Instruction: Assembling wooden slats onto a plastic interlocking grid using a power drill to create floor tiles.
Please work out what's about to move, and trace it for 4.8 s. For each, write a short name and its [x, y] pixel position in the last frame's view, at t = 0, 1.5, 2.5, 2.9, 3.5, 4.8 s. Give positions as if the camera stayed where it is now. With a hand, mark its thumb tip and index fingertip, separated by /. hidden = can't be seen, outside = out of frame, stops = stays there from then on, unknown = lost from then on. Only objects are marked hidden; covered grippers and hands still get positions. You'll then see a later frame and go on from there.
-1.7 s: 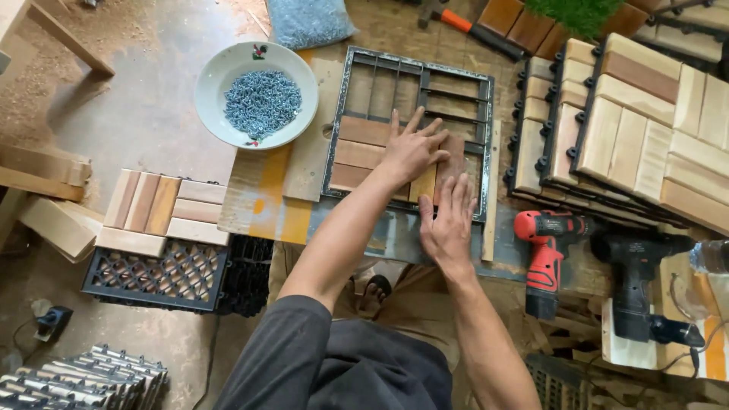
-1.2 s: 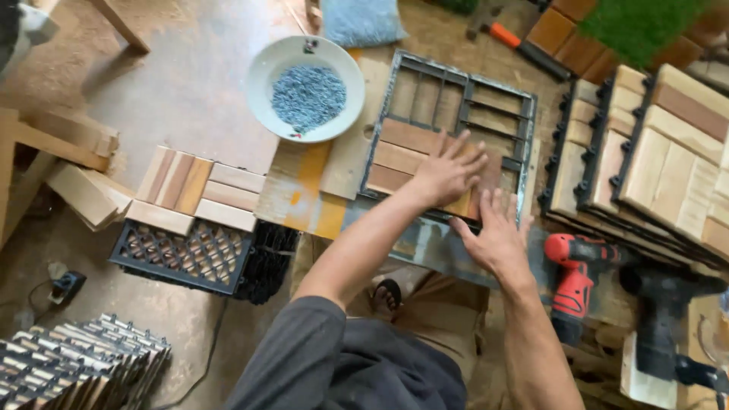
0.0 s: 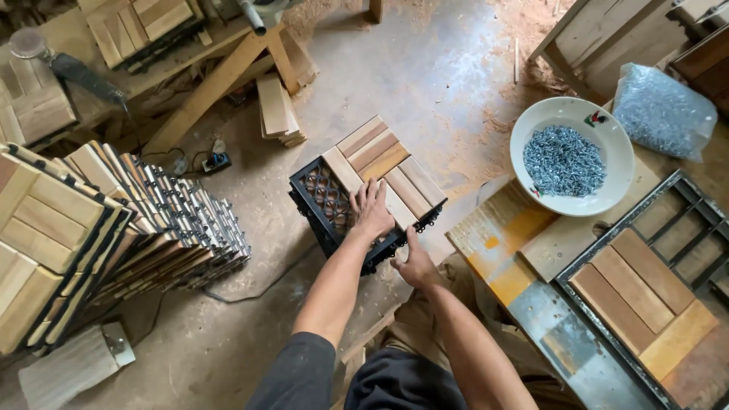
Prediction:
pale wooden slat with brown underside: [396, 206] [493, 235] outside outside stops
tan wooden slat: [407, 192] [407, 192] [407, 192] [407, 192] [403, 212] outside
left hand: [383, 213]/[383, 183] [493, 230]/[485, 192] outside [616, 332]/[638, 320] [387, 252]/[371, 222] outside/[725, 279]
right hand: [390, 260]/[408, 224] [484, 268]/[495, 248] [680, 383]/outside [604, 351]/[641, 330] [399, 242]/[417, 212] outside

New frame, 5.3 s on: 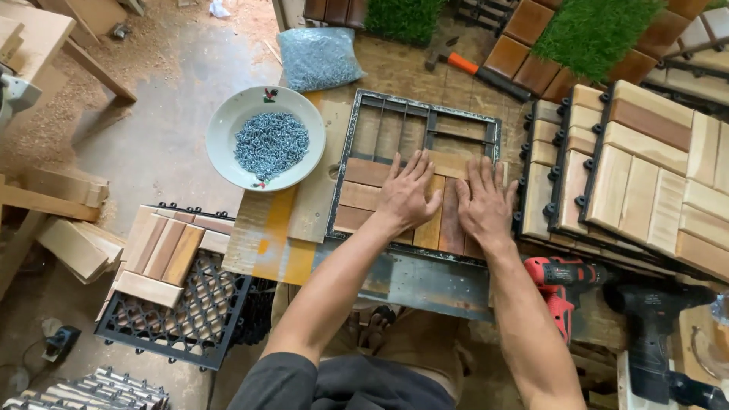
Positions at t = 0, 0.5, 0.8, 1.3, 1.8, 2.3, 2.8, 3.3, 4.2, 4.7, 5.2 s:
pale cream wooden slat: [214, 241] [214, 241] [214, 241] [225, 241] [186, 282] [259, 259] [454, 140] [452, 138] hidden hidden [453, 141]
left hand: [441, 195]/[433, 165] [409, 232]/[404, 199] [238, 281]/[235, 268] [200, 311]/[161, 300] [188, 297]/[165, 296] [239, 255]/[220, 234] [438, 151]/[432, 127] [444, 169]/[433, 134] [170, 290]/[134, 299] [139, 320]/[136, 313] [114, 294]/[127, 272]
right hand: [457, 181]/[470, 161] [412, 203]/[429, 180] [249, 285]/[244, 249] [250, 264]/[246, 235] [210, 288]/[213, 283] [286, 282]/[285, 240] [466, 162]/[473, 141] [443, 155]/[474, 137] [179, 323]/[148, 314] [190, 308]/[168, 294] [171, 277]/[148, 264]

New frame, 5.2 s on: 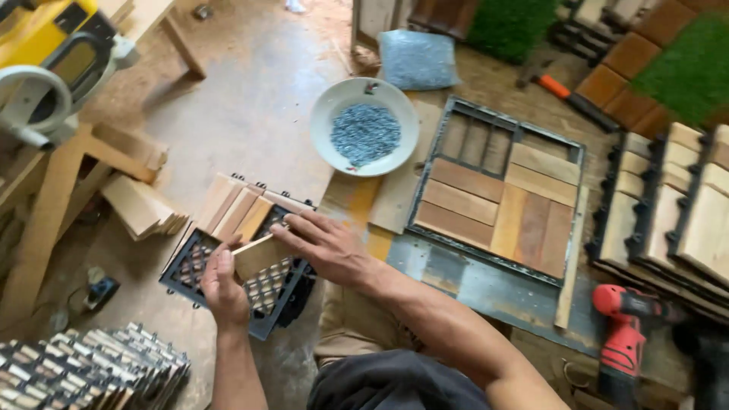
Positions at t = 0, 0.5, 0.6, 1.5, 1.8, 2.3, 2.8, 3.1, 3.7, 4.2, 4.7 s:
light beige wooden slat: [262, 254] [547, 158] [552, 151] [545, 142] stops
orange-brown wooden slat: [254, 219] [254, 219] [254, 219] [254, 219] [254, 219] [262, 231] [239, 291] [403, 200] [501, 137] [498, 147] [498, 147]
left hand: [226, 254]/[236, 236] [529, 185]/[521, 153] [538, 180]/[531, 146] [517, 220]/[509, 178] [331, 263]/[339, 271] [275, 255]/[249, 241] [211, 282]/[216, 272] [332, 230]/[323, 215] [509, 151]/[499, 141] [473, 188]/[478, 163] [244, 229]/[214, 218]
right hand: [294, 246]/[275, 231] [552, 176]/[551, 159] [560, 168]/[559, 154] [529, 151]/[547, 135] [393, 220]/[395, 187] [266, 279]/[254, 258] [259, 309]/[240, 276] [401, 228]/[409, 190] [467, 189]/[483, 156] [483, 174]/[491, 164] [291, 267]/[275, 243]

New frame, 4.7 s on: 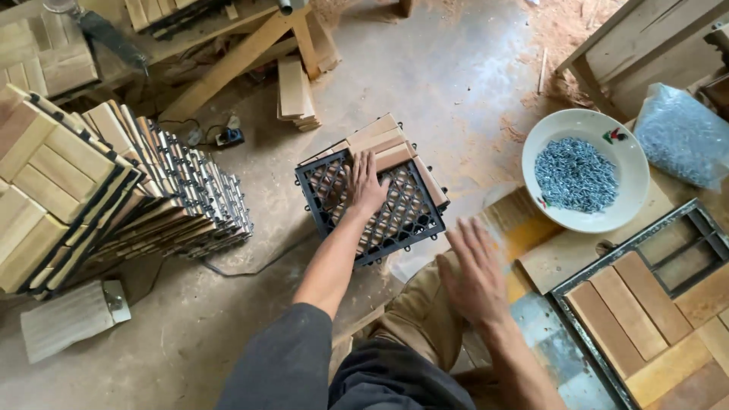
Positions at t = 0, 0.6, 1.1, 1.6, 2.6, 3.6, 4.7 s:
pinkish-brown striped wooden slat: [387, 157] [394, 212] [573, 258] [713, 253] [689, 264] stops
pale pinkish wooden slat: [376, 141] [376, 141] [376, 141] [376, 141] [376, 141] [422, 203] [722, 241]
left hand: [389, 180]/[373, 154] [373, 216]/[377, 213] [531, 260]/[543, 227] [725, 277]/[713, 242] [628, 296]/[652, 281] [401, 201]/[408, 198] [693, 268]/[665, 241]
right hand: [436, 254]/[445, 227] [407, 239]/[408, 208] [566, 289]/[591, 274] [639, 282]/[698, 269] [602, 290]/[659, 283] [454, 266]/[490, 236] [589, 260]/[650, 245]

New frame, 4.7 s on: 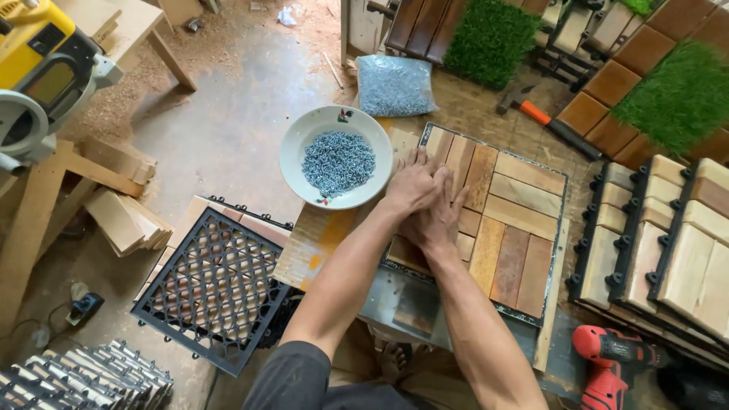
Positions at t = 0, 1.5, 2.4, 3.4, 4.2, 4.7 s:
pale pinkish wooden slat: [435, 148] [403, 182] stops
black plastic interlocking grid: [214, 288] [219, 287] [140, 303] [128, 350] [175, 382] [151, 330]
left hand: [450, 171]/[434, 160] [270, 317]/[258, 298] [127, 396]/outside outside outside outside
right hand: [391, 213]/[419, 173] [263, 345]/[236, 329] [202, 321]/[194, 315] [224, 281]/[216, 260] [225, 303]/[228, 259] [240, 290]/[234, 276]

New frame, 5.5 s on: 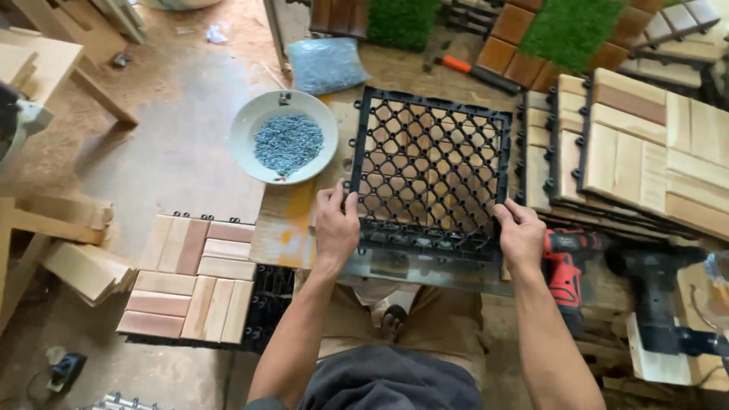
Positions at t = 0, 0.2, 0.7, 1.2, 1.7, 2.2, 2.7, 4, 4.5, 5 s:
black plastic interlocking grid: [428, 174] [433, 170] [429, 163] [428, 156] [431, 159] [430, 154] [431, 161] [443, 165] stops
left hand: [350, 194]/[341, 179] [364, 180]/[355, 170] [361, 173]/[351, 168] [359, 165]/[342, 148] [436, 174]/[420, 150] [434, 177]/[419, 150] [494, 133]/[479, 107] [426, 167]/[407, 132] [421, 168]/[401, 138] [469, 184]/[443, 146]
right hand: [495, 207]/[505, 197] [499, 201]/[506, 193] [491, 185]/[494, 174] [489, 178]/[491, 169] [493, 180]/[498, 168] [466, 180]/[479, 156] [466, 183]/[481, 156] [524, 209]/[545, 189] [525, 255]/[589, 231] [551, 264]/[590, 225]

